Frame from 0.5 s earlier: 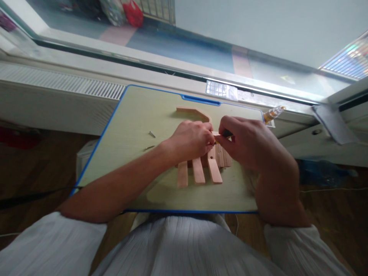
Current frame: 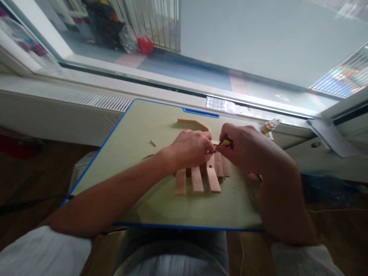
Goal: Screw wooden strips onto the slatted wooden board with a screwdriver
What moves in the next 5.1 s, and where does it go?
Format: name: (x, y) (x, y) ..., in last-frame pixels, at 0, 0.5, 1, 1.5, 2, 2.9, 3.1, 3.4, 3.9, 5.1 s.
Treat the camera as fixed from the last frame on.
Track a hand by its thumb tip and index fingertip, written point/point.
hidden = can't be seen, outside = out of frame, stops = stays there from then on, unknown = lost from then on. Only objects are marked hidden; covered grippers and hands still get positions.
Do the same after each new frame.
left hand: (211, 152)/(211, 155) (210, 155)/(212, 156) (206, 159)/(211, 157) (206, 158)/(210, 158) (208, 158)/(210, 157) stops
right hand: (221, 145)/(224, 145) (228, 151)/(226, 148) (224, 148)/(223, 146) (222, 146)/(224, 145) (224, 146)/(219, 139) (219, 145)/(225, 144) (219, 142)/(223, 145) (223, 149)/(220, 145) (219, 146)/(227, 145) (223, 147)/(223, 145)

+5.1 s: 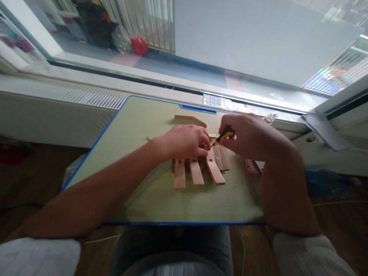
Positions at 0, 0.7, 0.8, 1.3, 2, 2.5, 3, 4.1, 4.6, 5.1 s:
right hand: (222, 139)/(222, 137) (234, 140)/(226, 139) (232, 139)/(225, 138) (223, 140)/(225, 140) (219, 140)/(226, 139) (217, 139)/(224, 136) (220, 141)/(218, 137) (215, 136)/(218, 134) (221, 140)/(218, 135) (212, 134)/(224, 133)

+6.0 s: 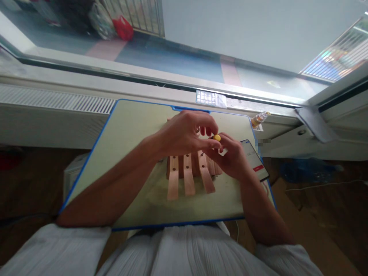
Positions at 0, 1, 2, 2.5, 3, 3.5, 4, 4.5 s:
yellow and black screwdriver: (216, 139) (214, 141) (212, 140) (211, 142) (211, 146) (213, 147) (213, 149) (214, 146)
left hand: (217, 145)/(215, 139) (211, 144)/(217, 143) (220, 146)/(214, 139) (219, 142)/(209, 138) (219, 144)/(212, 140) (217, 144)/(218, 143) (215, 144)/(227, 146) (218, 149)/(230, 145)
right hand: (205, 151)/(210, 151) (201, 162)/(205, 144) (204, 153)/(205, 146) (199, 163)/(203, 143) (203, 162)/(203, 144) (202, 164)/(203, 145) (203, 162)/(206, 147) (212, 152)/(210, 147)

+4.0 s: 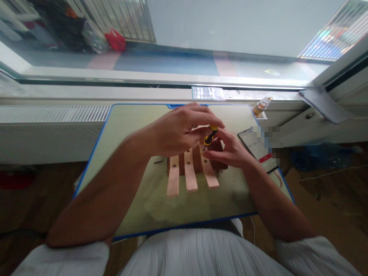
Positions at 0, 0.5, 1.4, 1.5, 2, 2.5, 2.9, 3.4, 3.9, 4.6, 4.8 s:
left hand: (212, 131)/(227, 132) (216, 136)/(229, 130) (217, 135)/(223, 132) (217, 136)/(224, 133) (216, 134)/(217, 133) (217, 136)/(222, 135) (216, 132)/(214, 132) (217, 131)/(219, 130) (217, 135)/(223, 131) (216, 133)/(221, 133) (214, 132)/(220, 131)
right hand: (204, 155)/(205, 139) (211, 142)/(208, 137) (209, 144)/(209, 141) (208, 144)/(212, 144) (209, 145)/(209, 139) (209, 143)/(212, 140) (207, 145)/(211, 137) (210, 142)/(205, 139) (208, 144)/(213, 143) (211, 143)/(207, 136) (211, 142)/(209, 141)

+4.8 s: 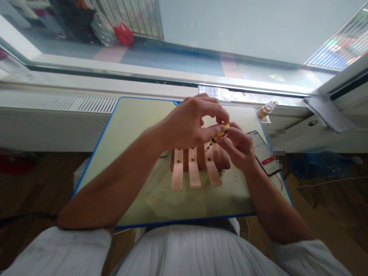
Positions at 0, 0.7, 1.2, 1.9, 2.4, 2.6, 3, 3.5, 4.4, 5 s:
left hand: (223, 130)/(229, 129) (225, 131)/(223, 127) (224, 130)/(225, 129) (226, 138)/(227, 132) (225, 132)/(228, 133) (223, 133)/(232, 133) (228, 135)/(225, 130) (223, 132)/(227, 133) (227, 134)/(226, 135) (221, 133)/(231, 133)
right hand: (218, 140)/(216, 138) (212, 142)/(220, 139) (217, 141)/(214, 130) (212, 144)/(220, 141) (217, 141)/(214, 139) (216, 141)/(215, 139) (214, 143)/(224, 140) (215, 142)/(213, 134) (211, 143)/(220, 141) (214, 142)/(220, 143)

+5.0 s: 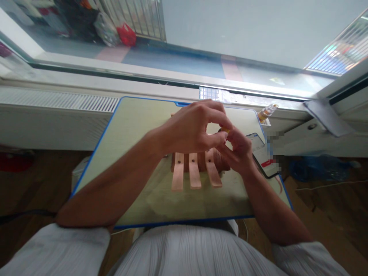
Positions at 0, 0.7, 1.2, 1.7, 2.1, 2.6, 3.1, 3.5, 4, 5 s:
right hand: (215, 143)/(221, 144) (214, 144)/(221, 142) (217, 142)/(215, 140) (213, 145)/(223, 145) (216, 144)/(215, 140) (216, 143)/(221, 144) (214, 145)/(216, 139) (216, 142)/(217, 143) stops

